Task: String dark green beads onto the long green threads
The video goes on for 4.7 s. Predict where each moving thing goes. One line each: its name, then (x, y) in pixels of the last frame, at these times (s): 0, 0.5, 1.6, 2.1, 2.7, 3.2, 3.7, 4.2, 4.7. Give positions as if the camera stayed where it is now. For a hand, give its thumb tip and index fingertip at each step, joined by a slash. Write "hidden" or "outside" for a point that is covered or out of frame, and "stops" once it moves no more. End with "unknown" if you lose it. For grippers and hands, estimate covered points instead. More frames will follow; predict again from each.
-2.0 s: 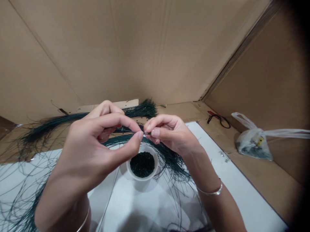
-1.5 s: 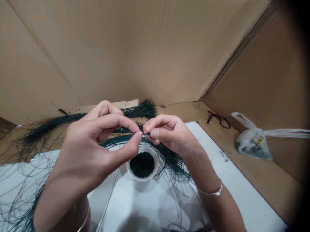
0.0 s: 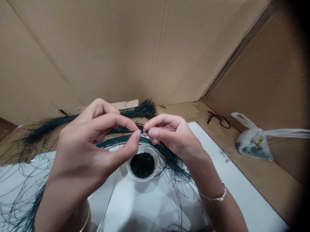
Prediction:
long green thread: (141, 131) (143, 127) (134, 85) (169, 6) (99, 70) (99, 123) (102, 127) (129, 126) (132, 122)
dark green bead: (146, 131) (145, 127) (140, 86) (182, 11) (114, 72) hidden hidden hidden hidden
left hand: (135, 130)/(138, 131) (138, 126)/(141, 129) (148, 89)/(142, 92) unknown
right hand: (146, 134)/(147, 127) (142, 129)/(143, 127) unknown

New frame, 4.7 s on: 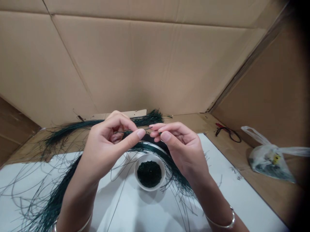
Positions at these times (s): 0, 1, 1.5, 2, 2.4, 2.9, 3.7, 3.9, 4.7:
long green thread: (146, 131) (155, 134) stops
dark green bead: (159, 133) (165, 129) (163, 130) (161, 131) (161, 130) (160, 132) (158, 134) (158, 135) hidden
left hand: (141, 131)/(135, 137) (149, 136)/(146, 139) (150, 135)/(147, 138) (150, 134)/(147, 137) (150, 134)/(148, 136) (150, 135)/(147, 138) (151, 136)/(148, 140) (151, 137)/(148, 141) (149, 134)/(153, 132)
right hand: (160, 132)/(162, 132) (164, 128)/(166, 127) (164, 128)/(163, 126) (161, 130)/(162, 126) (160, 130)/(161, 126) (159, 131)/(161, 128) (158, 133)/(158, 131) (157, 135)/(158, 131) (156, 134)/(157, 138)

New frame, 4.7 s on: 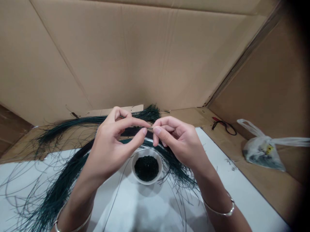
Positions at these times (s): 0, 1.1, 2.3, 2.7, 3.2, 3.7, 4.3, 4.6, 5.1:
left hand: (144, 128)/(148, 126) (142, 130)/(143, 133) stops
right hand: (150, 127)/(152, 132) (139, 159)/(140, 154) (158, 128)/(158, 124) (155, 128)/(157, 123) (156, 128)/(159, 124) stops

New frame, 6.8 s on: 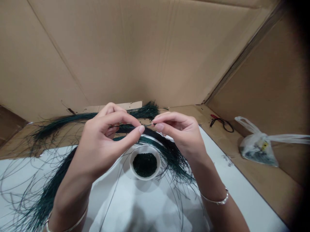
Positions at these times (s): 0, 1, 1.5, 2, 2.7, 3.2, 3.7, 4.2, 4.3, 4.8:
left hand: (140, 128)/(141, 130) (143, 129)/(143, 131) (144, 129)/(143, 132) (145, 130)/(143, 131) (148, 129)/(146, 125) (146, 126)/(143, 126) (142, 127)/(143, 127) (140, 128)/(140, 128) (141, 128)/(141, 129) (143, 127)/(142, 129)
right hand: (151, 125)/(155, 122) (152, 128)/(154, 122) (151, 128)/(154, 123) (152, 128)/(153, 123) (147, 129)/(151, 129) (152, 121)/(149, 122) unknown

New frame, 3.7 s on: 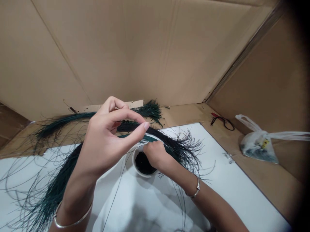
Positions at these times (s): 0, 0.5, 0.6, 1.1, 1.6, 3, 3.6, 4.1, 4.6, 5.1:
dark green bead: hidden hidden hidden (159, 121) (158, 122) (154, 122) (154, 124) stops

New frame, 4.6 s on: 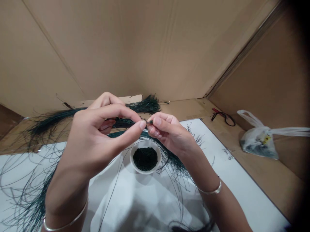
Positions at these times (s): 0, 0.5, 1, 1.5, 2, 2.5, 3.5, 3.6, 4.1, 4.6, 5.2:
left hand: (144, 124)/(142, 123) (143, 124)/(143, 122) (144, 123)/(143, 124) (143, 121)/(146, 113) (144, 120)/(143, 117) (141, 121)/(140, 120) stops
right hand: (151, 116)/(149, 127) (150, 116)/(149, 126) (147, 119)/(147, 125) (148, 118)/(151, 122) (148, 114)/(141, 117) (145, 149)/(144, 149) (154, 116)/(151, 119) (155, 114)/(151, 116) (152, 111)/(150, 112) (152, 114)/(148, 118) (152, 114)/(147, 118)

